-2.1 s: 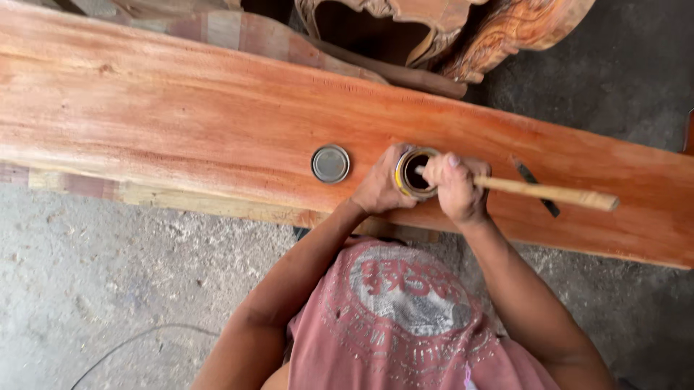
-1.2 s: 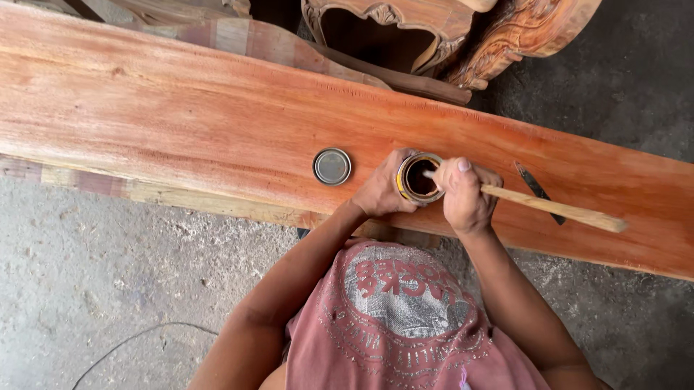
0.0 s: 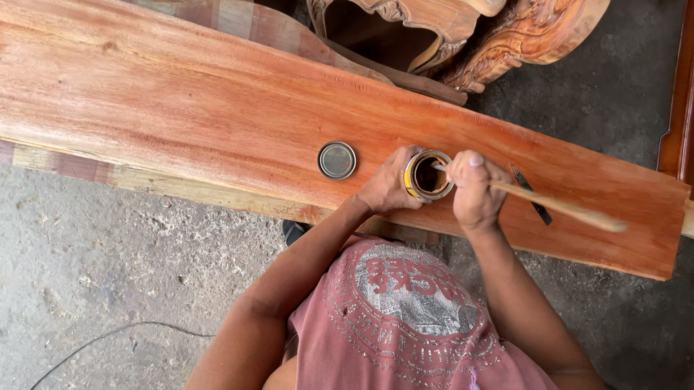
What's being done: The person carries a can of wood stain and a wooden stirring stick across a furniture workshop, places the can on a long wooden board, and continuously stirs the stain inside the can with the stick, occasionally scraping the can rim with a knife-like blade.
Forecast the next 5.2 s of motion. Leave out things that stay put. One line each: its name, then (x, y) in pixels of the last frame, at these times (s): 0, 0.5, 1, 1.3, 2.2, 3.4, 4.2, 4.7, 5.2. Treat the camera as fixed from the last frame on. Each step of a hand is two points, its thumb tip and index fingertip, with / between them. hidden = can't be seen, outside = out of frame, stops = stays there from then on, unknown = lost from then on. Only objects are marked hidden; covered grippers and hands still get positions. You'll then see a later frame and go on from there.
yellow can of wood stain: (428, 175) (435, 178) (437, 182) (439, 183) (434, 180) (453, 195) stops
long wooden stirring stick: (529, 195) (510, 272) (502, 243) (503, 281) (407, 116) (446, 70) (484, 64) (464, 52) (490, 62)
knife-like metal blade: (531, 196) (531, 196) (531, 196) (531, 196) (550, 214) (479, 191) (465, 190) (479, 195) (478, 189)
left hand: (427, 202)/(426, 148) (439, 206)/(426, 147) (444, 202)/(433, 148) (443, 206)/(432, 149) (440, 203)/(425, 142) (452, 87)/(462, 100) (484, 82)/(489, 99) (467, 63)/(483, 74) (495, 73)/(516, 79)
right hand: (483, 158)/(471, 188) (475, 214)/(466, 230) (479, 189)/(462, 209) (488, 227)/(471, 241) (505, 174)/(520, 160) (487, 201)/(482, 188) (465, 197)/(451, 179) (483, 204)/(472, 188) (481, 197)/(471, 181)

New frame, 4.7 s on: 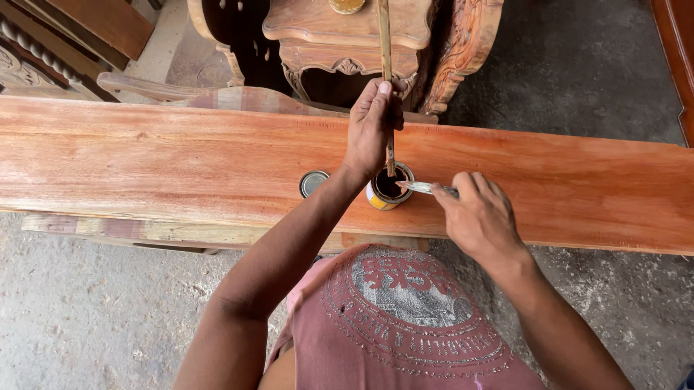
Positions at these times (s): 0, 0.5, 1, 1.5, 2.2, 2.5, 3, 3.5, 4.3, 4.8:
long wooden stirring stick: (387, 78) (410, 80) (409, 78) (410, 81) (415, 77) (419, 80) (410, 82) (409, 79) (240, 139) (226, 152)
knife-like metal blade: (436, 190) (431, 184) (429, 197) (428, 197) (427, 200) (436, 186) (427, 199) (429, 186) (444, 209) (472, 210)
left hand: (384, 83)/(402, 89) (406, 84)/(429, 85) (411, 86)/(419, 92) (414, 82)/(418, 92) (412, 83)/(423, 64) (416, 86)/(422, 63) (411, 84)/(414, 61) (413, 82)/(414, 59) (247, 146)/(262, 148) (383, 223)/(366, 167)
right hand: (446, 198)/(434, 188) (441, 192)/(430, 180) (442, 206)/(431, 191) (440, 206)/(430, 191) (440, 206)/(431, 194) (439, 198)/(434, 183) (437, 209)/(426, 196) (442, 199)/(433, 187) (460, 222)/(450, 208) (478, 222)/(479, 202)

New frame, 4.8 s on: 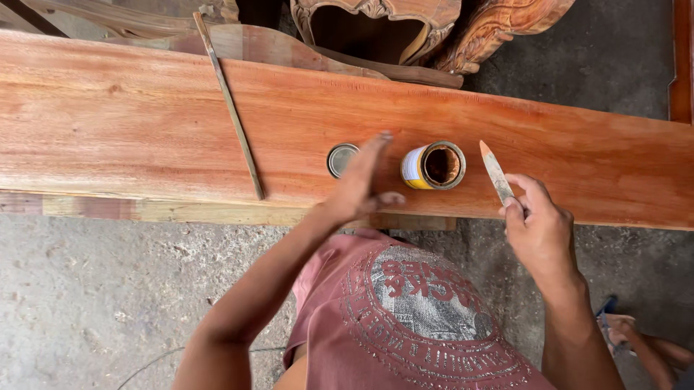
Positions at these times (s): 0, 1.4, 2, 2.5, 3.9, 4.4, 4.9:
yellow can of wood stain: (435, 166) (458, 175) (456, 174) (458, 182) (462, 188) (459, 182) (461, 179)
knife-like metal blade: (503, 190) (485, 186) (475, 199) (478, 199) (489, 199) stops
left hand: (402, 197)/(388, 134) (456, 192)/(458, 147) (460, 200)/(459, 146) (458, 208)/(460, 153) (465, 211)/(465, 156) (448, 212)/(466, 148) (463, 202)/(465, 144)
right hand: (508, 203)/(510, 181) (486, 188)/(480, 176) (478, 197)/(473, 183) (477, 196)/(470, 185) (491, 198)/(491, 191) (480, 199)/(484, 185) (485, 199)/(481, 184)

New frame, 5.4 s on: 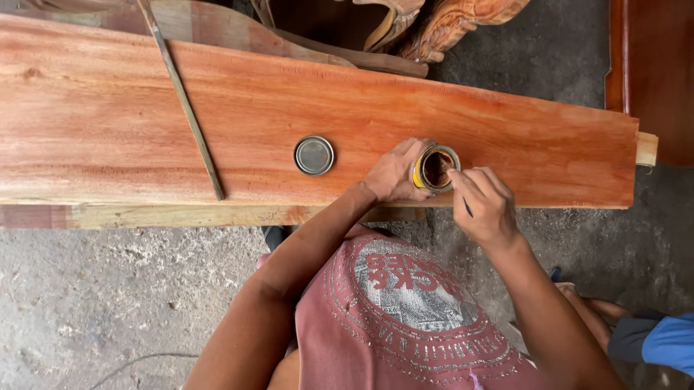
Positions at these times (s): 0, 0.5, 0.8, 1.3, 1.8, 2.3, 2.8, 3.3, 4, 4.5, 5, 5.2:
knife-like metal blade: (458, 186) (446, 186) (448, 187) (446, 195) (447, 193) (442, 191) (458, 205) (453, 186) (454, 191) (451, 184) (459, 189) (448, 185)
left hand: (436, 193)/(441, 137) (432, 193)/(440, 134) (430, 198)/(441, 139) (429, 195)/(437, 138) (428, 196)/(437, 141) (430, 197)/(441, 138) (433, 211)/(432, 134) (430, 189)/(438, 130) (430, 193)/(442, 135) stops
right hand: (455, 183)/(449, 172) (452, 189)/(443, 174) (452, 191)/(443, 175) (452, 197)/(445, 178) (448, 194)/(445, 176) (445, 195)/(444, 177) (452, 199)/(451, 185) (454, 181)/(450, 168) (455, 185)/(447, 172) (455, 186)/(447, 170) (459, 184)/(448, 171) (449, 183)/(439, 170)

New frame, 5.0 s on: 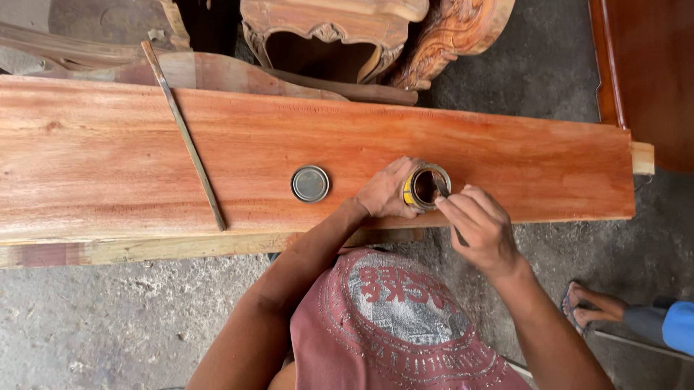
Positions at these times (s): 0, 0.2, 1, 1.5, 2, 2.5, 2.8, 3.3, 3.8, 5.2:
knife-like metal blade: (449, 211) (440, 208) (440, 181) (455, 183) (461, 187) (508, 216) (493, 223) (461, 214) (482, 220) (476, 244)
left hand: (421, 214)/(427, 158) (419, 215)/(427, 159) (421, 218)/(429, 159) (421, 217)/(429, 159) (421, 213)/(431, 155) (412, 205)/(420, 154) (430, 209)/(415, 151) (421, 211)/(423, 161) (417, 220)/(425, 170) (415, 220)/(413, 170)
right hand: (449, 206)/(437, 194) (439, 206)/(428, 193) (445, 180)/(443, 177) (446, 185)/(442, 178) (445, 188)/(438, 180) (484, 204)/(483, 194) (453, 205)/(453, 193) (441, 199)/(436, 192) (457, 209)/(456, 201) (450, 260)/(448, 243)

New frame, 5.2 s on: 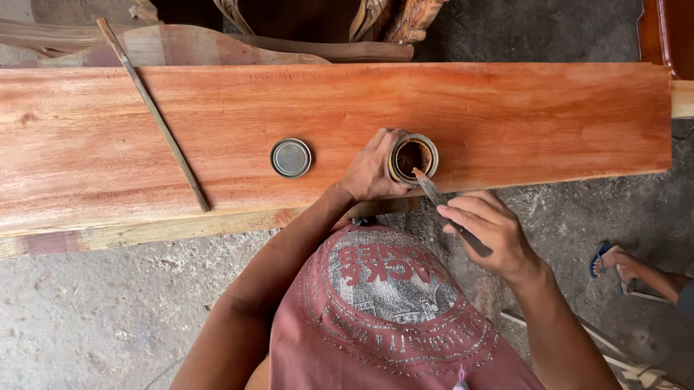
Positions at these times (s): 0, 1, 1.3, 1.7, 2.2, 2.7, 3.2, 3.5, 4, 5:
yellow can of wood stain: (412, 159) (403, 153) (398, 154) (398, 154) (398, 154) (405, 152) (411, 149) (415, 152) (417, 154) (410, 155)
long wooden stirring stick: (155, 114) (155, 114) (155, 114) (155, 114) (173, 110) (457, 132) (588, 163) (575, 129) (521, 138) (521, 146)
knife-like metal blade: (451, 213) (475, 198) (512, 203) (497, 152) (489, 169) (577, 232) stops
left hand: (411, 187)/(405, 132) (391, 179)/(399, 126) (400, 189)/(379, 122) (319, 146)/(292, 122) (186, 140)/(184, 148) (409, 185)/(405, 178) (425, 180)/(399, 118) (418, 185)/(414, 122) (425, 186)/(410, 124) (420, 188)/(408, 129)
right hand: (443, 229)/(439, 211) (460, 183)/(457, 174) (476, 178)/(475, 167) (466, 154)/(465, 137) (467, 153)/(469, 133) (419, 131)/(412, 123) (623, 173)/(532, 173) (568, 131)/(487, 144) (490, 145)/(458, 150) (508, 143)/(453, 156)

